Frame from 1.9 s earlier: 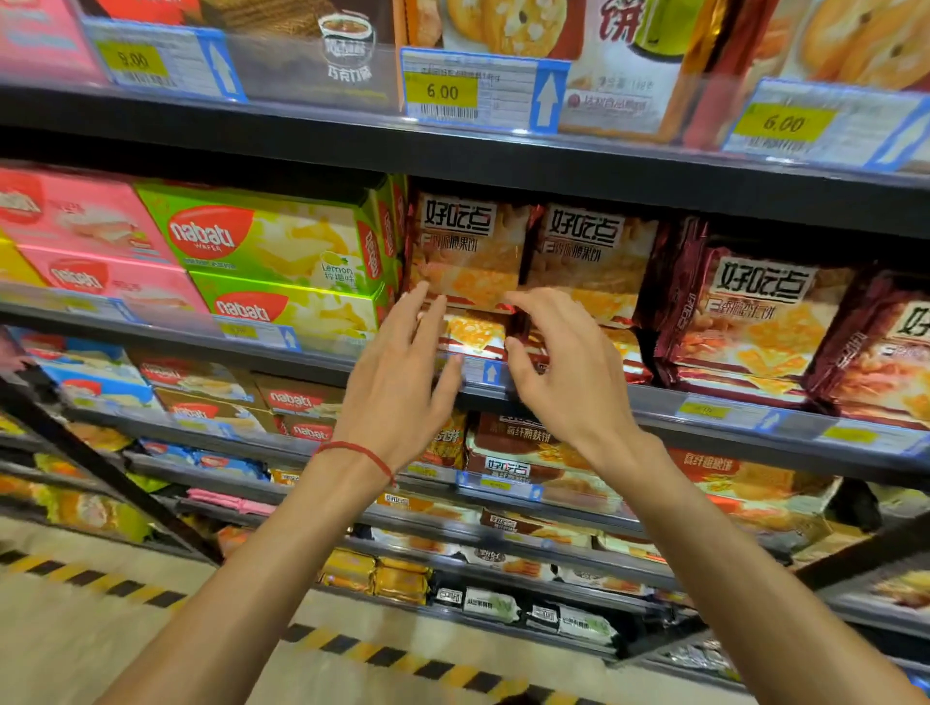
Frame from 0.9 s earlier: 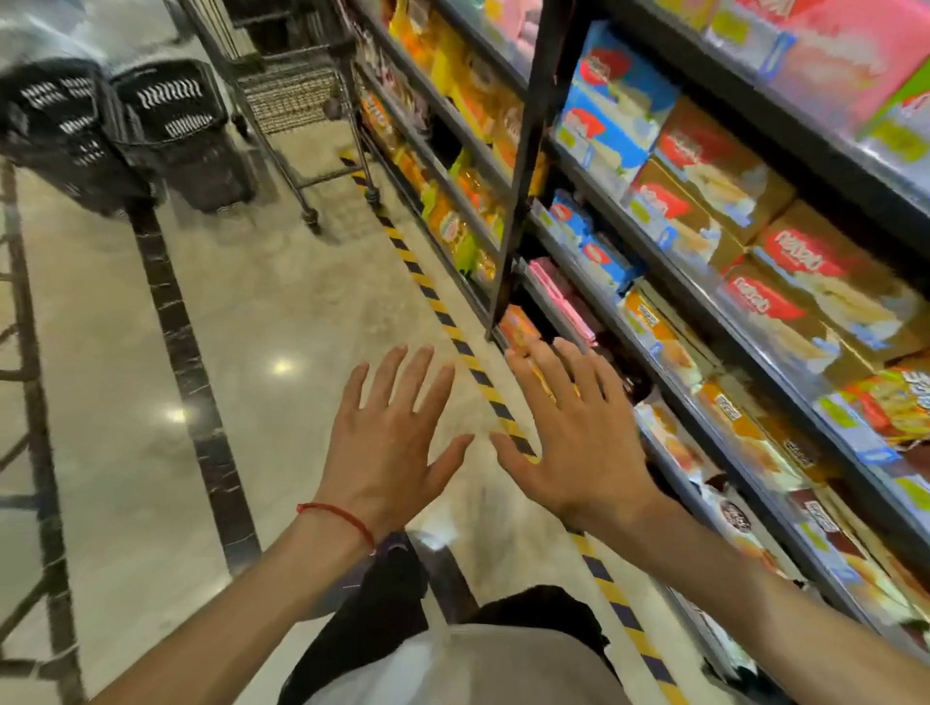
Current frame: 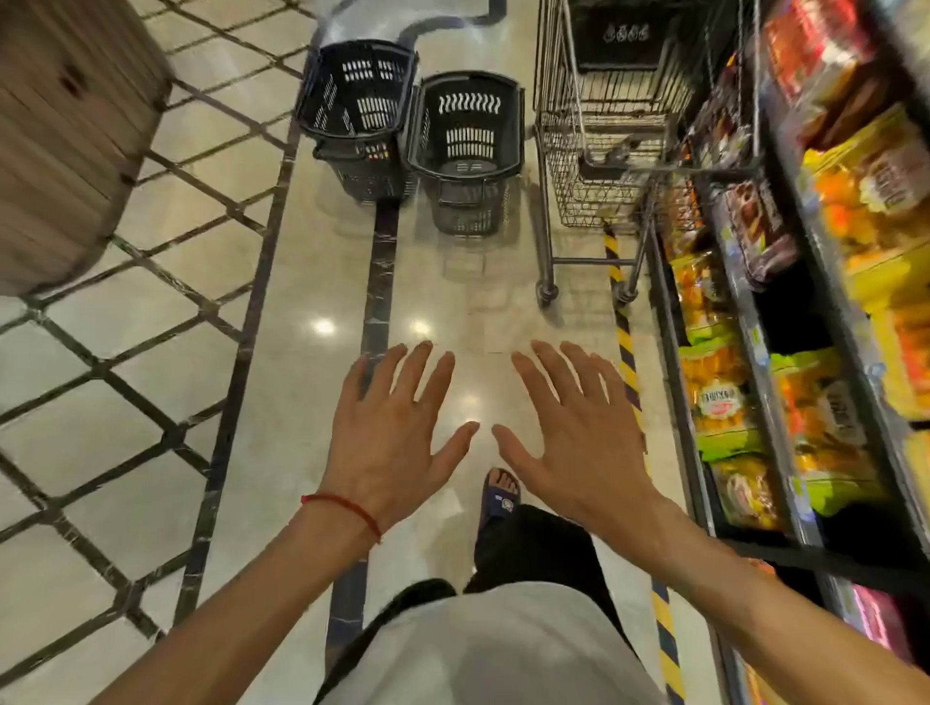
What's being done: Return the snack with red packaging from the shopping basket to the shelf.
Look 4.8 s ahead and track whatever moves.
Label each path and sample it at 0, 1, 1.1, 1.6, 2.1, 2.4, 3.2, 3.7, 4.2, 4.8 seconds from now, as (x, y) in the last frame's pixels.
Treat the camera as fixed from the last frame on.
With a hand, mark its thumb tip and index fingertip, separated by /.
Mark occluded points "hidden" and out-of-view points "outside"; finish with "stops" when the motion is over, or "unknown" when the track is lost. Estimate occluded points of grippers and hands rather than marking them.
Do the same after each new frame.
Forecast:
left hand: (470, 420)/(436, 362) (299, 2)/outside outside outside (341, 68)/(339, 64) (356, 107)/(353, 102) (359, 130)/(357, 124) (360, 129)/(357, 125) (374, 148)/(363, 139) (378, 153)/(369, 150)
right hand: (500, 420)/(526, 357) outside outside outside (357, 71)/(367, 62) (374, 111)/(386, 104) (388, 152)/(401, 149) (387, 140)/(400, 141) (391, 137)/(404, 133) (393, 146)/(407, 143)

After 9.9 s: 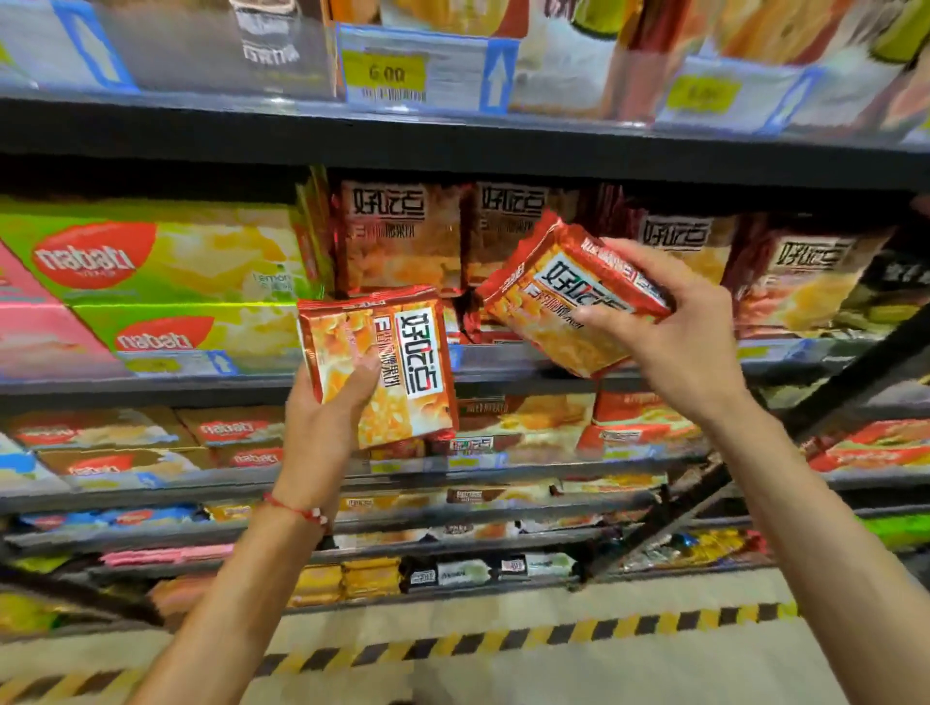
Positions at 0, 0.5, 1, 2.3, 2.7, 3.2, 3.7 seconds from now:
red and orange biscuit packet: (378, 369) (382, 365) (380, 358) (386, 359) (392, 351) (425, 321) (420, 295)
red and orange biscuit packet: (573, 297) (547, 284) (555, 278) (534, 253) stops
left hand: (380, 359)/(367, 339) (382, 353)/(363, 334) (380, 345)/(364, 329) (386, 347)/(369, 328) (381, 339)/(376, 322) (410, 345)/(336, 300) (397, 321)/(367, 304)
right hand: (576, 311)/(602, 245) (545, 293)/(559, 237) (549, 288)/(609, 269) (549, 305)/(578, 283) (553, 316)/(555, 290) (475, 352)/(495, 307) (457, 345)/(494, 262)

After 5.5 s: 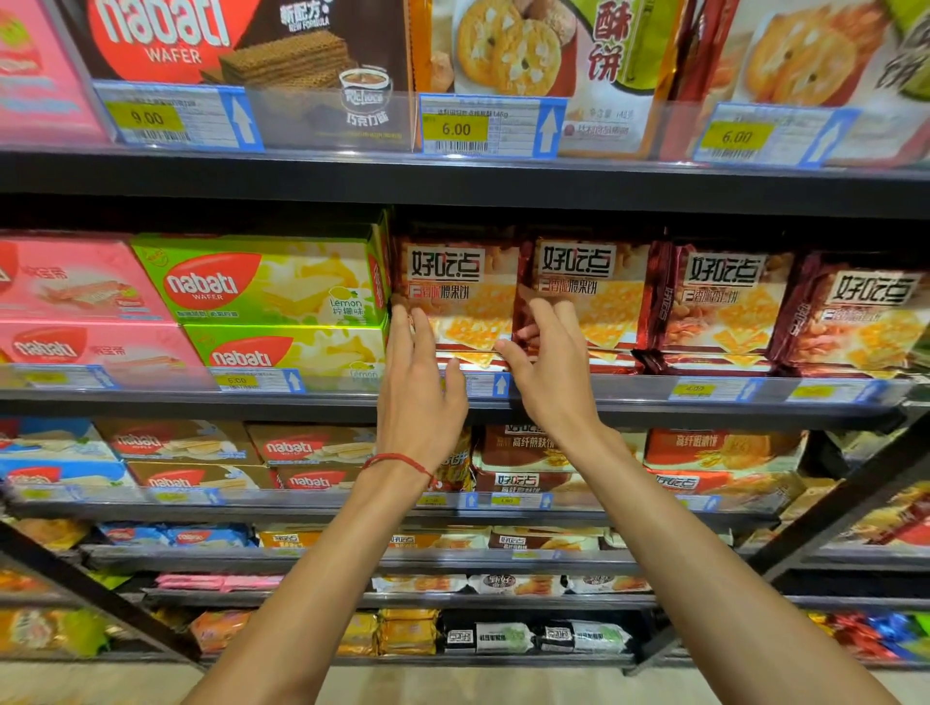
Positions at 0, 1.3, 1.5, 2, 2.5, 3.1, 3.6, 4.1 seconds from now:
left hand: (450, 354)/(409, 304) (512, 386)/(482, 415) (544, 358)/(538, 356) (561, 362)/(538, 336) (557, 367)/(538, 332) (583, 368)/(570, 343) (736, 360)/(698, 314) (740, 360)/(700, 328)
right hand: (500, 338)/(515, 316) (582, 345)/(610, 324) (598, 348)/(599, 330) (589, 365)/(598, 329) (606, 365)/(605, 333) (619, 363)/(612, 337) (836, 353)/(893, 312) (841, 354)/(889, 313)

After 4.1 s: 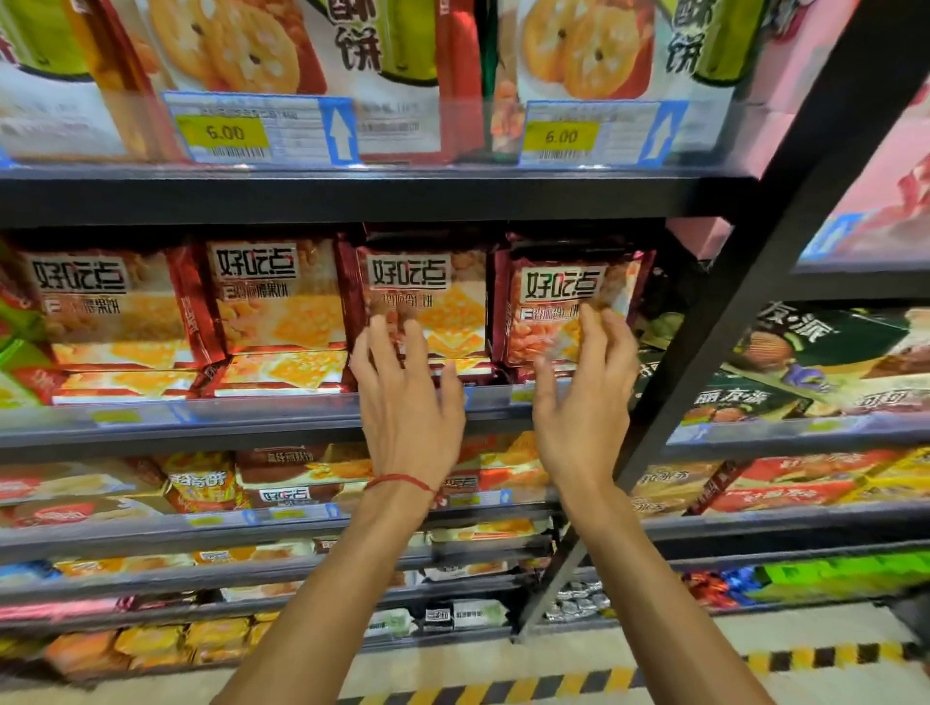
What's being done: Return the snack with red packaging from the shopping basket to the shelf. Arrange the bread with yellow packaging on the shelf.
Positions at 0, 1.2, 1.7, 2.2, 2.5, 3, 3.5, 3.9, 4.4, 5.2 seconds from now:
left hand: (444, 365)/(413, 331) outside outside outside outside outside outside outside outside outside
right hand: (545, 353)/(587, 307) outside outside outside outside outside outside outside outside outside

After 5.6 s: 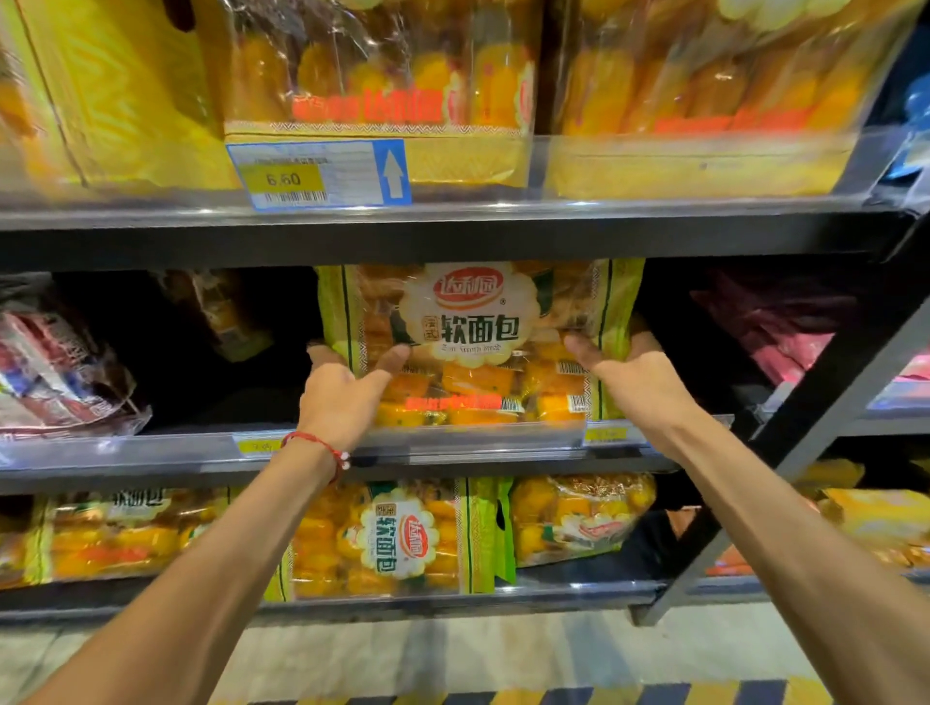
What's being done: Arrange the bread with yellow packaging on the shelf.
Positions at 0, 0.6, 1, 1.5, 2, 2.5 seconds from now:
left hand: (402, 343)/(370, 385) (383, 322)/(324, 340) (413, 339)/(345, 345) (423, 382)/(333, 346) (441, 408)/(398, 333) (448, 406)/(427, 358)
right hand: (572, 326)/(614, 327) (582, 301)/(616, 324) (556, 350)/(578, 353) (556, 373)/(635, 342) (550, 388)/(597, 331) (530, 394)/(550, 348)

